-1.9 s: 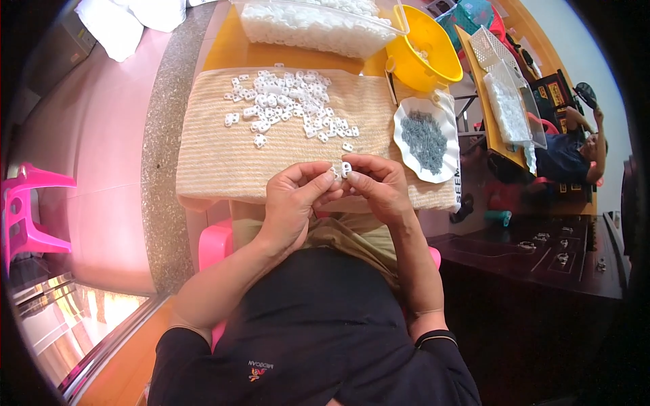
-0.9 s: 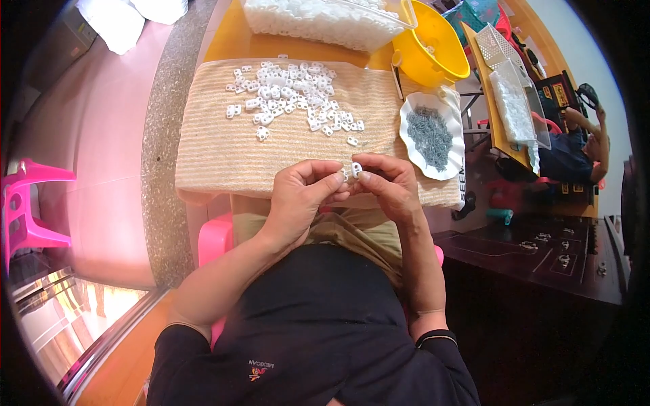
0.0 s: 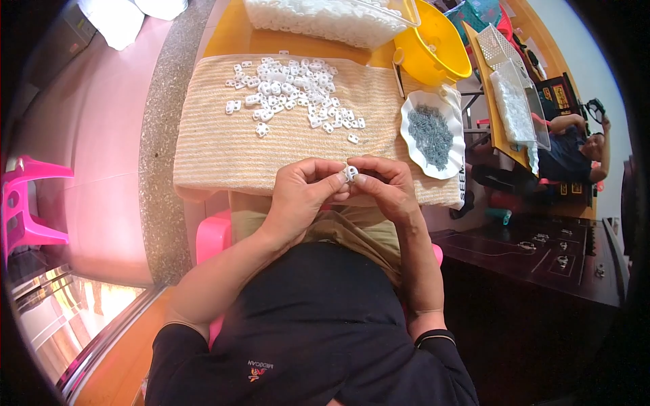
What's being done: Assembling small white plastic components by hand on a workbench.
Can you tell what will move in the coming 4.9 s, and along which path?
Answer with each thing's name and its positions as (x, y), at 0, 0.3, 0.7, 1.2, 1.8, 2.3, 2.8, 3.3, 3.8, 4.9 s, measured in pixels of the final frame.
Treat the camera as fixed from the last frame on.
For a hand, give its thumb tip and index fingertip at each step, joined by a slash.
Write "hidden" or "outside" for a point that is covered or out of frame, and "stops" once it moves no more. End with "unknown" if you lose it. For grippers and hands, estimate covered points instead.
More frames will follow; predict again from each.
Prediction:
small white plastic cover with holes: (351, 174) (350, 174) (350, 173) (349, 166) (355, 159) (359, 160) (362, 168) (376, 179) (417, 153) hidden
right hand: (358, 178)/(349, 163) (359, 177)/(347, 163) (359, 177)/(347, 163) (356, 169)/(345, 156) (359, 164)/(350, 151) (363, 162)/(352, 150) (366, 175)/(356, 159) (377, 191)/(370, 171) (414, 168)/(416, 148) (326, 134)/(329, 124)

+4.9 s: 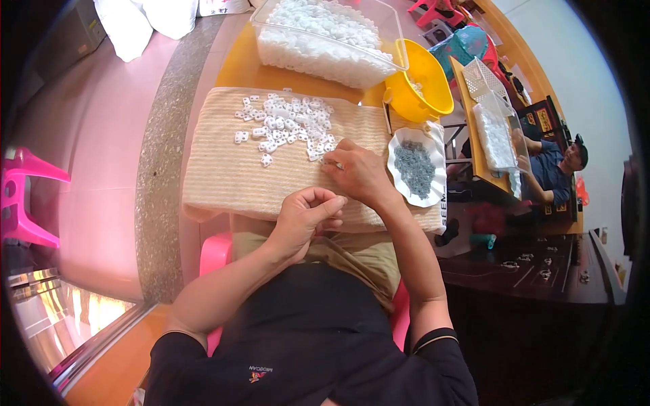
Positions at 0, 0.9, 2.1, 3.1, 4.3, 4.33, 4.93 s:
small white plastic base piece: (338, 165) (342, 189) (348, 196) (369, 198) hidden hidden (425, 223)
left hand: (338, 199)/(337, 201) (336, 188)/(339, 186) (344, 194)/(344, 188) (366, 195)/(364, 189) (425, 213)/(426, 210) (425, 213)/(426, 210) (421, 214)/(420, 209)
right hand: (329, 167)/(331, 159) (347, 194)/(346, 186) (380, 184)/(380, 176) (391, 181)/(390, 176) (437, 217)/(433, 217) stops

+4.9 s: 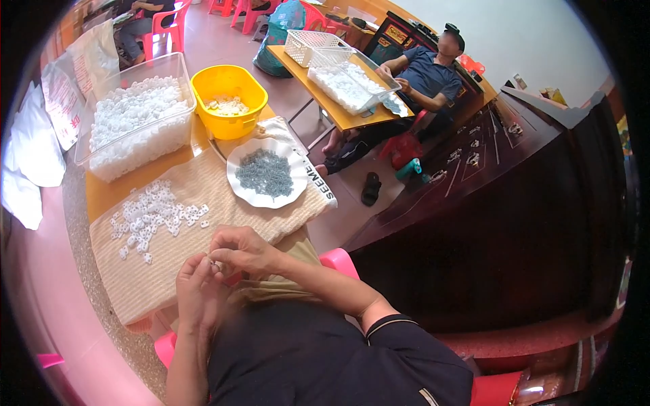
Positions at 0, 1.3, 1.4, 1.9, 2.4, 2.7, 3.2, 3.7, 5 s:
small white plastic base piece: (215, 264) (180, 280) (179, 279) (178, 282) (177, 283) (176, 285) (175, 285) (175, 287) (153, 299)
left hand: (206, 260)/(205, 254) (174, 286)/(176, 277) (175, 286)/(176, 278) (173, 287)/(174, 280) (173, 287)/(174, 281) (173, 288)/(176, 282) (172, 288)/(174, 282) (173, 288)/(176, 283) (149, 299)/(151, 293)
right hand: (214, 257)/(217, 257) (185, 276)/(184, 275) (185, 277)/(183, 276) (183, 279)/(183, 279) (181, 281)/(181, 281) (179, 284)/(180, 284) (177, 283)/(179, 285) (175, 285)/(179, 288) (119, 282)/(117, 278)

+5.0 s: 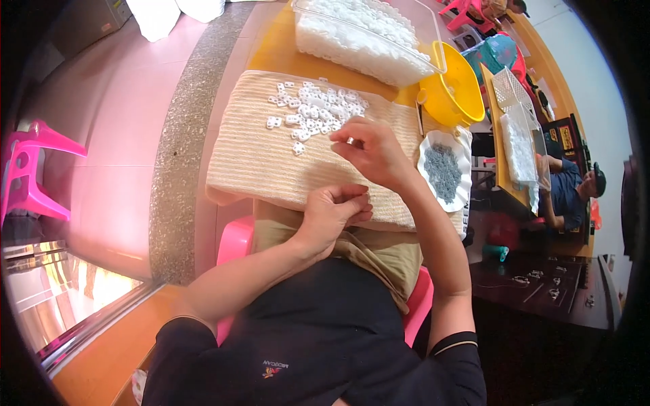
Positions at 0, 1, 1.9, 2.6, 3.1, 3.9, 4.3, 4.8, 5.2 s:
small white plastic base piece: (366, 198) (364, 191) (376, 189) (381, 192) (382, 194) (385, 196) (385, 191) (386, 188) (389, 188)
small white plastic cover with holes: hidden (372, 147) (390, 185) (389, 190) (387, 193) (388, 196) (388, 192) (390, 187) (393, 187)
left hand: (364, 196)/(366, 191) (361, 192)/(364, 187) (372, 188)/(372, 184) (378, 191)/(380, 189) (378, 193)/(379, 191) (382, 195)/(382, 192) (381, 191)/(382, 189) (383, 186)/(383, 184) (386, 187)/(386, 184)
right hand: (338, 148)/(337, 141) (374, 152)/(369, 145) (390, 191)/(390, 178) (388, 197)/(388, 181) (386, 201)/(385, 186) (386, 204)/(385, 188) (386, 200)/(385, 185) (390, 195)/(387, 181) (394, 196)/(390, 180)

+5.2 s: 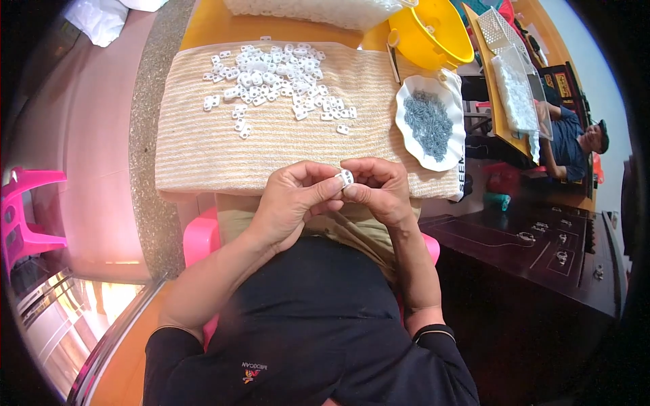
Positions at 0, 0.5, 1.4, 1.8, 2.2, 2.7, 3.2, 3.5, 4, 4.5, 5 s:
small white plastic cover with holes: (346, 178) (346, 193) (370, 217) (454, 137) hidden hidden hidden hidden hidden hidden hidden
small white plastic base piece: hidden hidden hidden hidden hidden hidden hidden hidden (216, 114) (298, 184) (331, 195)
left hand: (334, 180)/(336, 174) (337, 192)/(336, 187) (363, 215)/(358, 211) (356, 201)/(359, 202) (355, 213)/(356, 211) (321, 215)/(320, 213) (304, 222)/(304, 219) (304, 224)/(304, 221) (299, 213)/(300, 209) (283, 188)/(291, 182) (326, 200)/(330, 186)
right hand: (348, 190)/(343, 166) (344, 206)/(341, 181) (363, 234)/(362, 207) (445, 149)/(454, 126) (508, 34)/(512, 29) (285, 116)/(284, 100) (219, 120)/(215, 111) (220, 117)/(220, 113) (231, 116)/(238, 114) (302, 191)/(305, 194) (344, 190)/(340, 192)

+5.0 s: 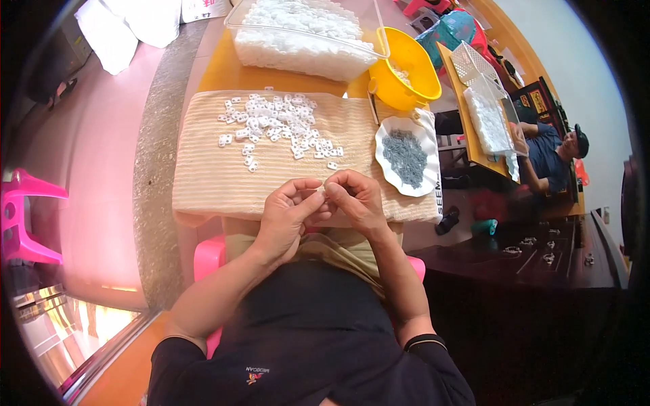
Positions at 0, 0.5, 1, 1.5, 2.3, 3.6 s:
small white plastic base piece: (321, 190) (348, 196) (354, 206) (357, 208) (354, 209) (340, 213)
left hand: (318, 192)/(320, 185) (344, 202)/(344, 193) (352, 208)/(352, 200) (355, 208)/(354, 202) (352, 210)/(350, 207) (338, 214)/(339, 209)
right hand: (329, 186)/(327, 189) (357, 194)/(359, 192) (413, 196)/(418, 185) (412, 194)/(414, 187) (410, 193)/(412, 190) (348, 213)/(346, 213)

